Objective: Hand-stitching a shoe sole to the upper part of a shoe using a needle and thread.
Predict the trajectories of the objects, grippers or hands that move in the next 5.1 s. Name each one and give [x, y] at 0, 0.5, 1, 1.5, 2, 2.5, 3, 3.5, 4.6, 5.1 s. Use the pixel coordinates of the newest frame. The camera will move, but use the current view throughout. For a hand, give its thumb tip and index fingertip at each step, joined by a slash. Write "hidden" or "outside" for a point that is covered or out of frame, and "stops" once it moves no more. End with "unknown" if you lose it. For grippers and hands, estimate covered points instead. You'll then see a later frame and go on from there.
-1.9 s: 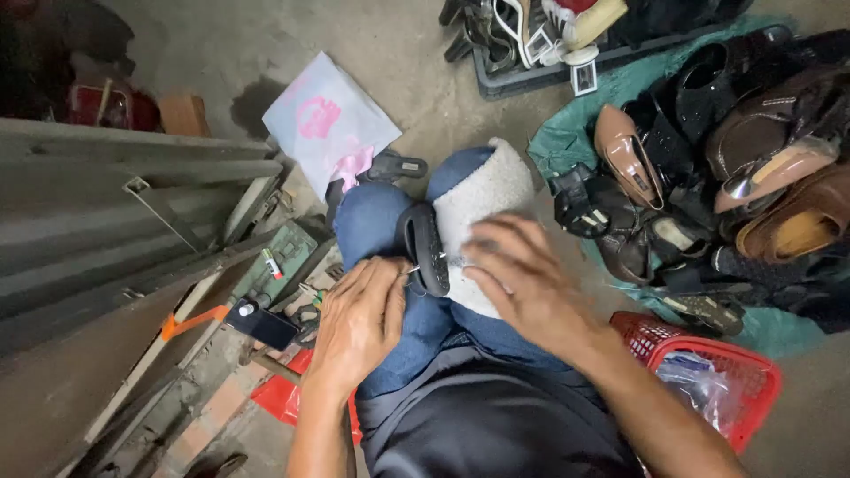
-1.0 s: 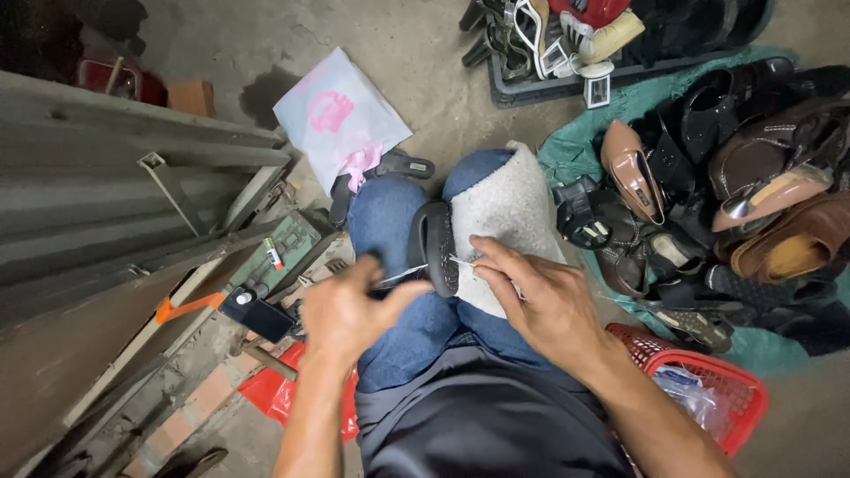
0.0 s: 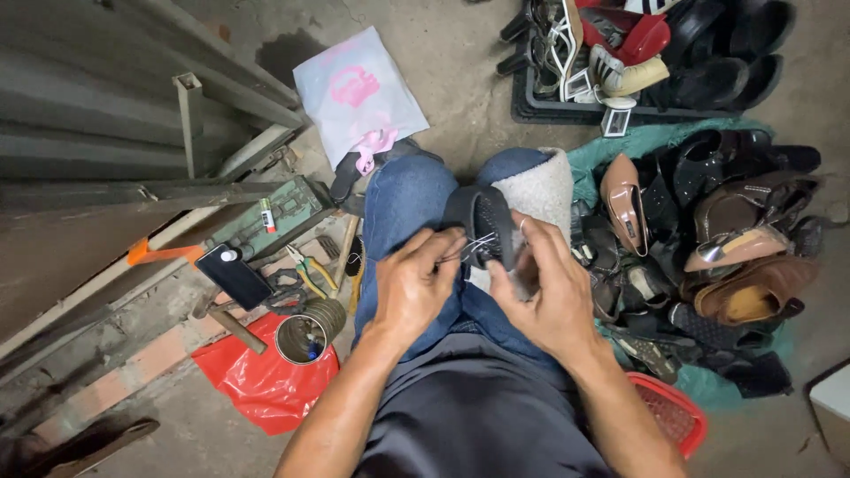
black slide sandal with white stitching: [479, 228] [483, 234] [500, 227] [505, 225] [501, 220] [477, 230] [477, 230] [477, 230] [537, 258] [514, 263]
stitching awl needle: [454, 254] [467, 317] [479, 259] [472, 269] [464, 279] [457, 290] [444, 297] hidden [438, 256] [501, 247]
white thread: [475, 244] [466, 256] [498, 248] [404, 278] [453, 269] [481, 242] [479, 251] [494, 243] [501, 261] [515, 238]
left hand: [462, 243]/[467, 236] [484, 292]/[467, 317] [484, 261]/[484, 259] [257, 346]/[265, 359] [213, 371]/[192, 366] [463, 267]/[470, 267] [444, 278]/[469, 251] [456, 278]/[491, 252] [444, 263]/[449, 229] [465, 282]/[488, 251]
right hand: [495, 263]/[519, 222] [510, 263]/[514, 261] [530, 256]/[533, 267] [536, 254]/[549, 267] [534, 248]/[539, 267] [554, 253]/[558, 263] [572, 233]/[590, 213] [559, 246]/[551, 286] [618, 245]/[625, 283] [548, 261]/[548, 258]

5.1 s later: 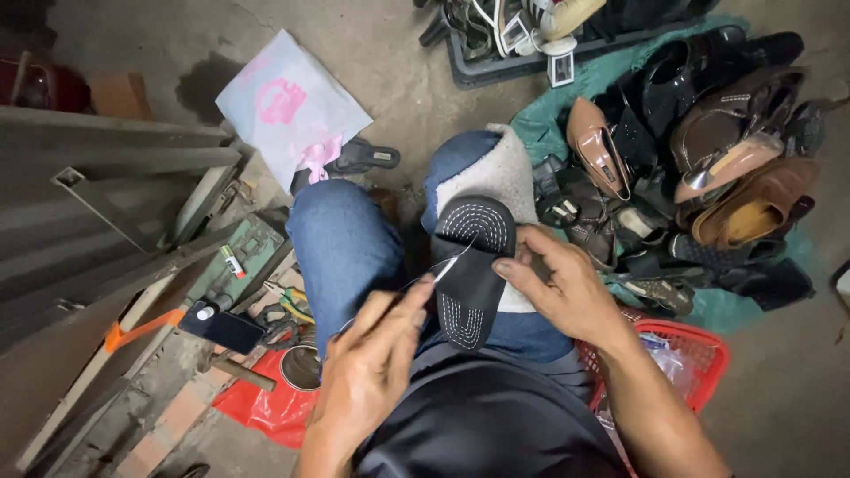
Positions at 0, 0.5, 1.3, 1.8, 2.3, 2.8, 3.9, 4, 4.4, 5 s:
black slide sandal with white stitching: [471, 271] [480, 276] [476, 285] [477, 290] [462, 292] [410, 296] [410, 294] [412, 294] [410, 294] [413, 286]
stitching awl needle: [441, 272] [467, 269] [474, 275] [474, 268] [422, 277] [370, 286] hidden hidden hidden hidden
white thread: [454, 259] [419, 289] [435, 293] [416, 302] [399, 310] [383, 317] [409, 251] [412, 253] [397, 268] [404, 255]
left hand: [411, 321]/[429, 280] [438, 334]/[462, 274] [436, 332]/[464, 282] [442, 322]/[469, 272] [424, 287]/[464, 271] [354, 283]/[379, 271] [381, 265]/[387, 274] [383, 268]/[390, 271] [379, 276]/[390, 277] [384, 258]/[395, 263]
right hand: [501, 266]/[504, 259] [514, 278]/[513, 262] [507, 292]/[506, 264] [492, 293]/[508, 281] [470, 307]/[481, 279] [431, 274]/[417, 266] [439, 277]/[423, 254] [432, 271]/[411, 240] [462, 319]/[449, 326] [422, 272]/[401, 246]

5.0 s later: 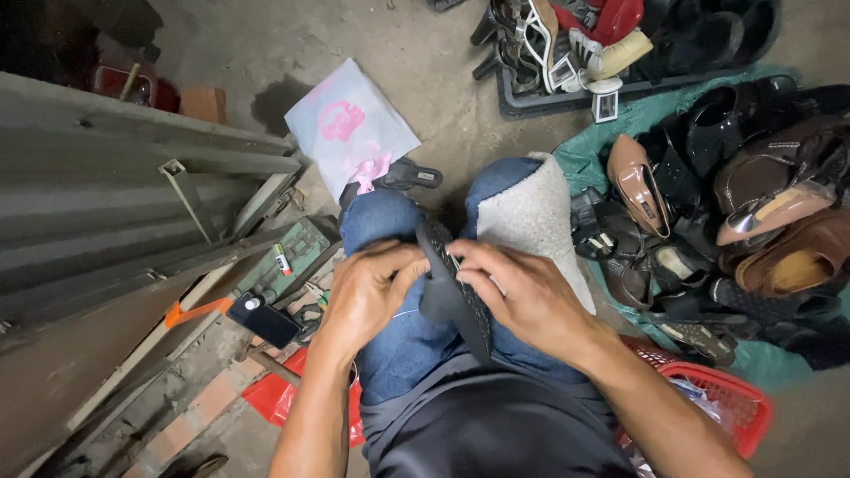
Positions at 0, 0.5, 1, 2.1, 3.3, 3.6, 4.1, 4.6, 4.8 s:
black slide sandal with white stitching: [452, 291] [457, 271] [465, 279] [476, 289] [474, 247] [462, 255] [461, 250] [467, 247] [476, 241]
stitching awl needle: hidden [408, 254] [386, 274] [448, 271] hidden hidden [419, 314] [441, 311] [459, 305]
white thread: [449, 259] [402, 318] [425, 265] [465, 266] [439, 266] [440, 260] [459, 259] [470, 251] [485, 246]
left hand: [429, 260]/[439, 266] [431, 253]/[401, 261] [406, 284]/[381, 284] [451, 268]/[468, 258] [258, 455]/[252, 439] [319, 334]/[304, 313] [437, 288]/[451, 269] [440, 287]/[459, 262] [454, 278]/[477, 256]
right hand: [464, 276]/[447, 250] [486, 248]/[433, 227] [494, 268]/[493, 270] [501, 298]/[498, 260] [481, 270]/[496, 271] [498, 270]/[508, 261] [569, 234]/[586, 206] [542, 246]/[542, 271] [624, 215]/[600, 236]

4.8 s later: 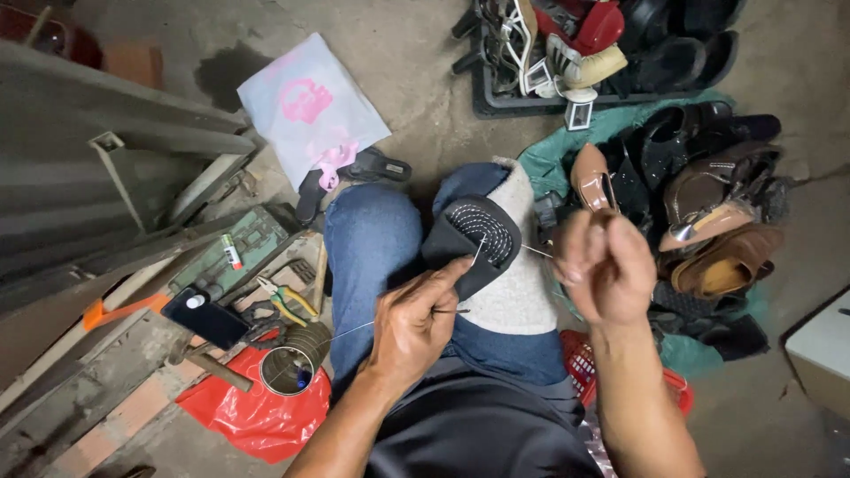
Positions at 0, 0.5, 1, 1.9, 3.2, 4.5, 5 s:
black slide sandal with white stitching: [471, 246] [474, 245] [475, 250] [484, 326] [566, 254] [546, 314] [469, 343]
stitching awl needle: [453, 312] [455, 306] [448, 307] hidden [496, 273] [481, 263] hidden
white thread: [478, 251] [481, 249] [480, 254] [488, 275] [449, 283] hidden [473, 283]
left hand: [446, 284]/[473, 262] [451, 274]/[478, 256] [451, 286]/[473, 262] [454, 312]/[419, 275] [480, 311]/[498, 291] [475, 279]/[502, 276] [422, 294]/[436, 284]
right hand: [616, 227]/[589, 245] [474, 287]/[508, 285] [466, 295]/[498, 275] [552, 358]/[497, 275] [593, 249]/[578, 268] [542, 333]/[555, 270] [510, 358]/[492, 325]

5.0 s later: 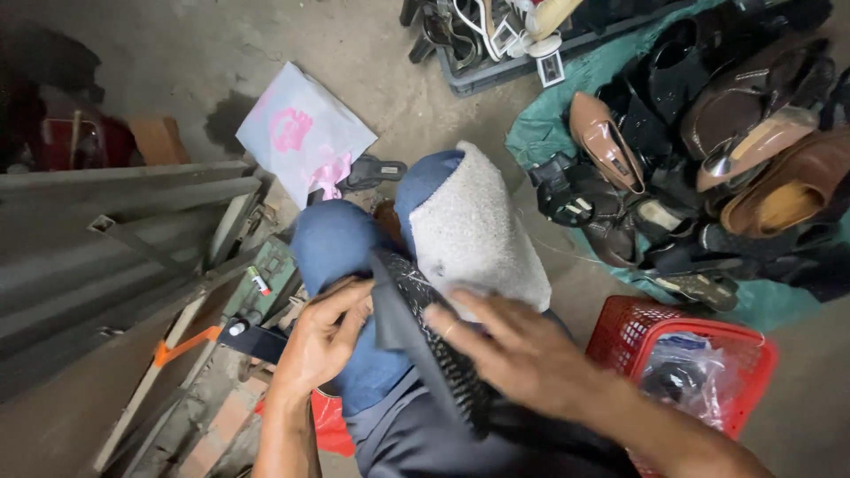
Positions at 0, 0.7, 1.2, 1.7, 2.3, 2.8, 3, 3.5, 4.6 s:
black slide sandal with white stitching: [425, 339] [411, 335] [394, 311] [399, 301] [408, 298] [409, 296] [428, 291] [478, 307] [508, 301]
stitching awl needle: hidden hidden hidden [368, 280] [326, 285] [337, 294] [328, 304] [427, 283] [454, 296]
white thread: [420, 279] [391, 310] [379, 292] [370, 278] [360, 269] [366, 275] [376, 270] [439, 270] [462, 270]
left hand: [369, 299]/[389, 285] [354, 297]/[374, 297] [355, 279]/[375, 281] [385, 287]/[347, 279] [341, 284]/[321, 311] [329, 301]/[326, 304] [319, 318]/[319, 313] [410, 280]/[404, 247] [431, 293]/[422, 299]
right hand: [477, 346]/[443, 318] [423, 326]/[413, 328] [429, 290]/[396, 256] [441, 279]/[397, 254] [468, 310]/[451, 311] [401, 353]/[422, 248] [440, 311]/[446, 234] [515, 326]/[498, 251] [541, 307]/[526, 242]

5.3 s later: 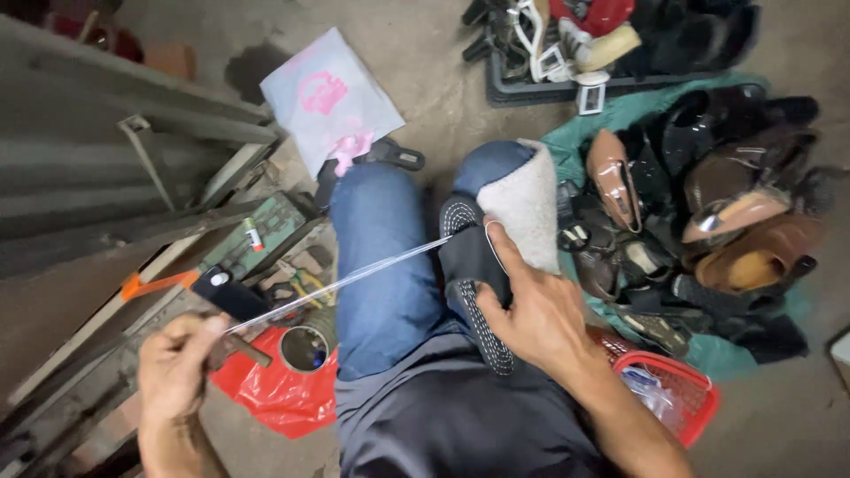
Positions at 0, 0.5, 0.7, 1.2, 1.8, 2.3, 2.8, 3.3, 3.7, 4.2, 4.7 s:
black slide sandal with white stitching: [475, 279] [460, 293] [460, 293] [460, 293] [460, 293] [460, 293] [461, 288] [484, 287] [522, 280] [596, 257] [593, 235]
stitching awl needle: [228, 332] [157, 407] [123, 436] [219, 377] [401, 265] [422, 271] [407, 281] [411, 277] [434, 263] [449, 258] [497, 256]
white thread: [352, 279] [378, 293] [370, 299] [405, 262] [426, 247] [426, 255] [418, 256] [450, 288] [479, 317] [473, 244] [504, 309]
left hand: [217, 327]/[212, 358] [152, 398]/[163, 432] [130, 436]/[129, 451] [390, 283]/[376, 272] [398, 273]/[401, 255] [381, 272]/[401, 262] [383, 289]/[394, 263] [452, 292]/[447, 234] [466, 284]/[456, 232] [422, 294]/[433, 265] [466, 287]/[485, 266]
right hand: [484, 289]/[494, 220] [492, 306]/[499, 273] [554, 292]/[562, 315] [545, 267]/[528, 278] [582, 301]/[576, 316] [619, 340]/[615, 350] [503, 379]/[513, 347] [548, 350]/[568, 350] [487, 313]/[548, 246] [571, 288]/[607, 222] [625, 235]/[605, 235]

